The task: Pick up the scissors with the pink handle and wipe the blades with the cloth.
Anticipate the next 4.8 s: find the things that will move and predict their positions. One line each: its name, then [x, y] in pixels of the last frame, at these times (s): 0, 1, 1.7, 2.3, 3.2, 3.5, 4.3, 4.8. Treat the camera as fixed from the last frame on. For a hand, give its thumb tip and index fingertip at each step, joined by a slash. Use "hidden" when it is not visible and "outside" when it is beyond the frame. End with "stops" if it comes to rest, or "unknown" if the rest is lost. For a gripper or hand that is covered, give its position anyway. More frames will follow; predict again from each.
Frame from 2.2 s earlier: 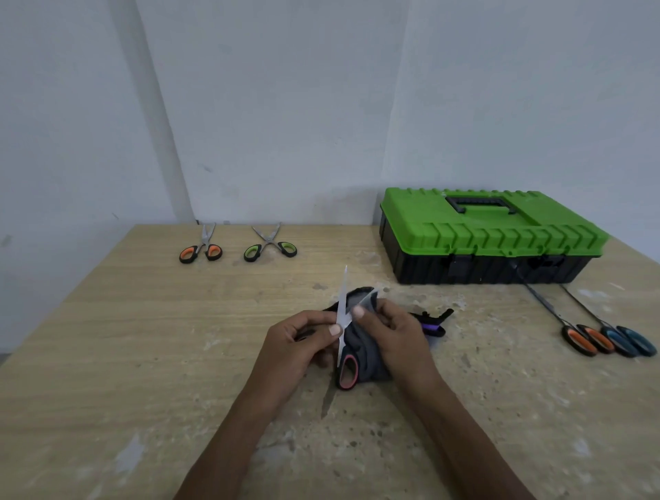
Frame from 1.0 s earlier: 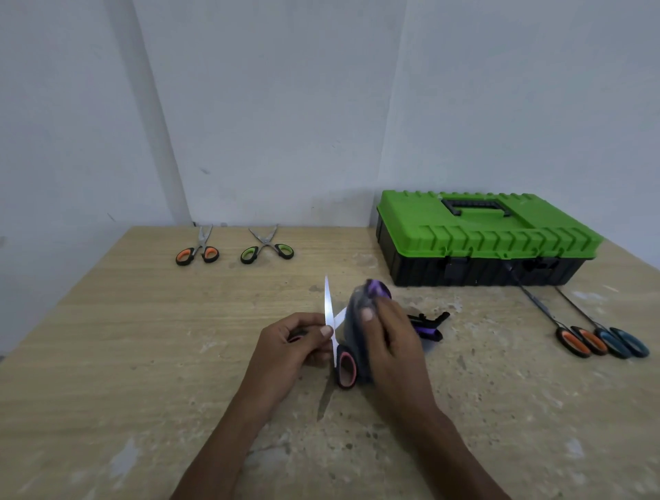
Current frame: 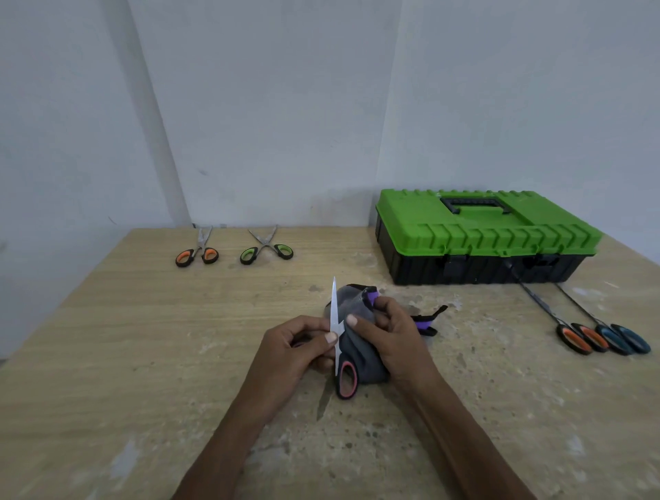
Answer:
pink-handled scissors: [337, 337] [341, 339] [336, 329] [339, 328] [342, 335] [351, 343] [336, 357] [336, 344]
grey and purple cloth: [364, 332] [379, 326] [373, 322] [366, 325] [374, 332] [371, 336] [353, 312] [364, 326]
left hand: [331, 338]/[334, 330] [334, 339]/[336, 332] [322, 313]/[349, 306] [336, 323]/[343, 322] [342, 335]/[342, 334] [351, 342]/[353, 340] [331, 335]/[333, 329] [333, 338]/[332, 330]
right hand: [349, 317]/[356, 305] [392, 293]/[398, 295] [347, 316]/[349, 302] [369, 303]/[367, 293] [376, 299]/[373, 295] [359, 303]/[354, 303] [341, 329]/[339, 332] [369, 317]/[365, 317]

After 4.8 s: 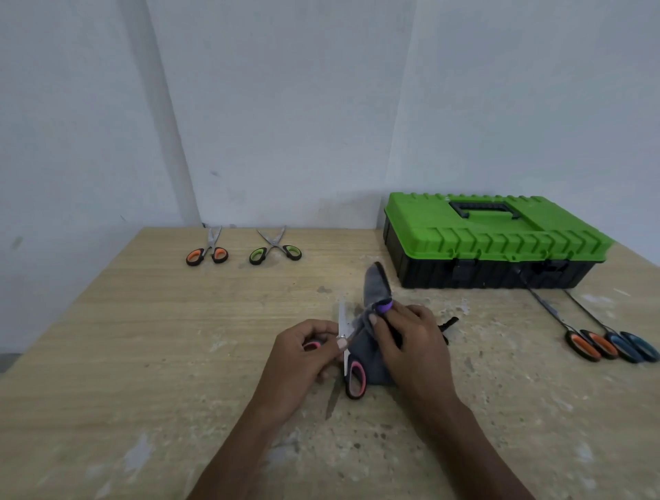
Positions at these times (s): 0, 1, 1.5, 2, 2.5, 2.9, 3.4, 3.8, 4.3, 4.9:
pink-handled scissors: [345, 345] [341, 343] [347, 340] [349, 341] [349, 337] [357, 342] [355, 341] [361, 345] [320, 347] [376, 354]
grey and purple cloth: [372, 328] [362, 314] [379, 327] [374, 337] [385, 332] [386, 334] [373, 339] [394, 329] [370, 308] [404, 321]
left hand: [342, 340]/[341, 331] [337, 337]/[340, 326] [342, 340]/[345, 331] [345, 340]/[346, 336] [346, 339]/[345, 335] [352, 343]/[352, 340] [349, 338]/[352, 336] [355, 346]/[354, 345] [342, 341]/[350, 338] [374, 354]/[374, 355]
right hand: [378, 319]/[374, 319] [364, 326]/[353, 316] [391, 313]/[378, 302] [363, 321]/[353, 324] [393, 304]/[379, 302] [388, 306]/[373, 310] [365, 316]/[353, 320] [404, 300]/[392, 301] [344, 326]/[356, 306] [427, 284]/[421, 287]

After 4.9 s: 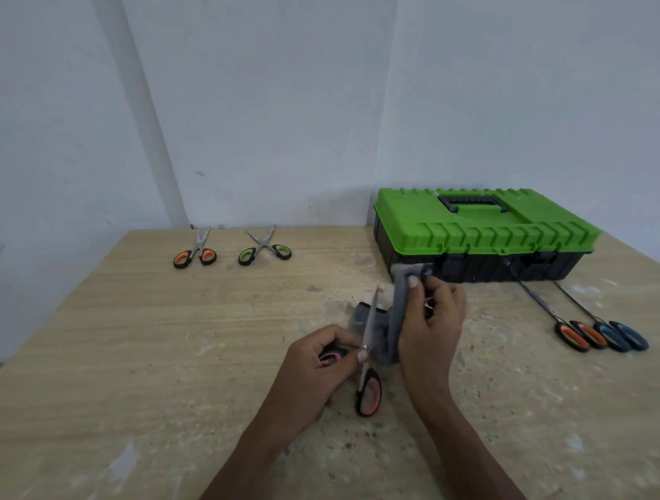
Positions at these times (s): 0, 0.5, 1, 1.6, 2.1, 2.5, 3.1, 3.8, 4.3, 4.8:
pink-handled scissors: [365, 352] [347, 335] [344, 335] [344, 336] [333, 329] [325, 335] [309, 335] [313, 329] [323, 320] [333, 308]
grey and purple cloth: [393, 318] [375, 319] [369, 315] [376, 327] [404, 324] [357, 307] [354, 314] [362, 316] [375, 321] [382, 322]
left hand: [363, 352]/[363, 353] [340, 336]/[340, 334] [339, 336]/[340, 335] [339, 336]/[339, 336] [328, 331]/[328, 329] [322, 337]/[331, 318] [314, 339]/[313, 301] [309, 335]/[310, 300] [299, 325]/[311, 305] [300, 308]/[335, 311]
right hand: [416, 280]/[409, 283] [392, 298]/[394, 287] [357, 309]/[353, 300] [390, 297]/[380, 299] [440, 294]/[433, 293] [336, 336]/[334, 310] [340, 354]/[331, 324] [358, 337]/[348, 329] [343, 344]/[335, 328] [344, 336]/[334, 329]

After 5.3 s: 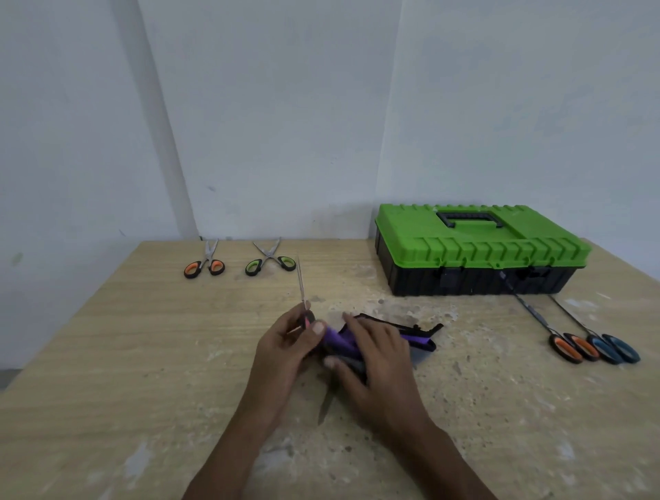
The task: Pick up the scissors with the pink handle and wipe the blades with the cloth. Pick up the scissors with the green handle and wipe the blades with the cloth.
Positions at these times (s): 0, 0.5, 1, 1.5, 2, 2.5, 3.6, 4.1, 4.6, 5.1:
pink-handled scissors: [306, 308] [323, 311] [334, 302] [495, 330] [529, 337] [520, 326] stops
green-handled scissors: [269, 257] [269, 257] [269, 257] [269, 257] [269, 257] [269, 257] [269, 255] [271, 278] [278, 338] [295, 326]
grey and purple cloth: [356, 343] [397, 337] [407, 339] [379, 357] [383, 358] [378, 359] [343, 315] [350, 304] [379, 332] [355, 335]
left hand: [320, 328]/[314, 305] [319, 329]/[327, 312] [324, 325]/[332, 302] [355, 351]/[355, 321] [353, 355]/[361, 332] [349, 357]/[357, 335] [258, 269]/[258, 262] [262, 296]/[254, 295] [260, 347]/[247, 337] [283, 339]/[280, 329]
right hand: [331, 353]/[345, 312] [360, 334]/[355, 314] [332, 332]/[340, 313] [497, 353]/[501, 347] [537, 347]/[539, 351] [507, 336]/[503, 323] [334, 314]/[330, 291] [356, 297]/[355, 278] [341, 330]/[336, 311] [362, 326]/[359, 309]

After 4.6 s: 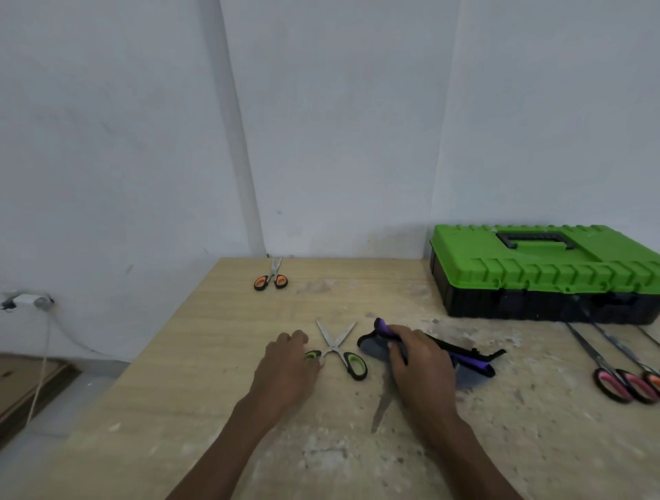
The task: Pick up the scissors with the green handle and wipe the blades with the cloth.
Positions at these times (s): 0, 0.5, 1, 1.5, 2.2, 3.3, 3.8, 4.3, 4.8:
green-handled scissors: [334, 348] [351, 338] [369, 339] [383, 346] [387, 351] [388, 351] [388, 351] [385, 349] [384, 347]
grey and purple cloth: [433, 350] [408, 351] [435, 337] [406, 331] [410, 331] [434, 343] [413, 328] [435, 344] [428, 344]
left hand: [318, 356]/[307, 345] [339, 349]/[337, 339] [363, 346]/[364, 339] [373, 353]/[383, 340] [376, 357]/[386, 345] [377, 359]/[388, 348] [375, 357]/[386, 346] stops
right hand: [394, 345]/[390, 327] [415, 342]/[412, 326] [457, 323]/[467, 313] [411, 342]/[405, 318] [417, 344]/[407, 321] [460, 324]/[456, 309] [406, 347]/[400, 325] [464, 317]/[454, 306] [420, 348]/[448, 356]

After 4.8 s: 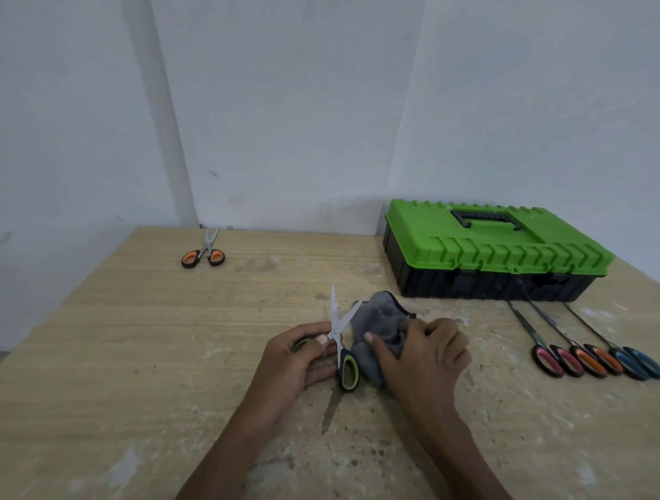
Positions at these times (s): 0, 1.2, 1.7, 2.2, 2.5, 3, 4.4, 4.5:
green-handled scissors: [336, 334] [342, 337] [343, 339] [336, 332] [327, 329] [330, 330] [346, 346] [343, 347]
grey and purple cloth: [384, 328] [368, 310] [384, 334] [369, 336] [371, 328] [372, 340] [373, 317] [370, 317]
left hand: [323, 343]/[333, 331] [327, 343]/[338, 330] [325, 345]/[339, 335] [321, 337]/[334, 328] [312, 333]/[326, 324] [316, 335]/[330, 324] [330, 348]/[344, 338] [327, 347]/[341, 339]
right hand: [375, 333]/[403, 340] [358, 325]/[355, 312] [401, 311]/[392, 307] [378, 332]/[375, 323] [353, 339]/[357, 328] [383, 320]/[375, 322] [365, 332]/[364, 326] [358, 341]/[358, 329]

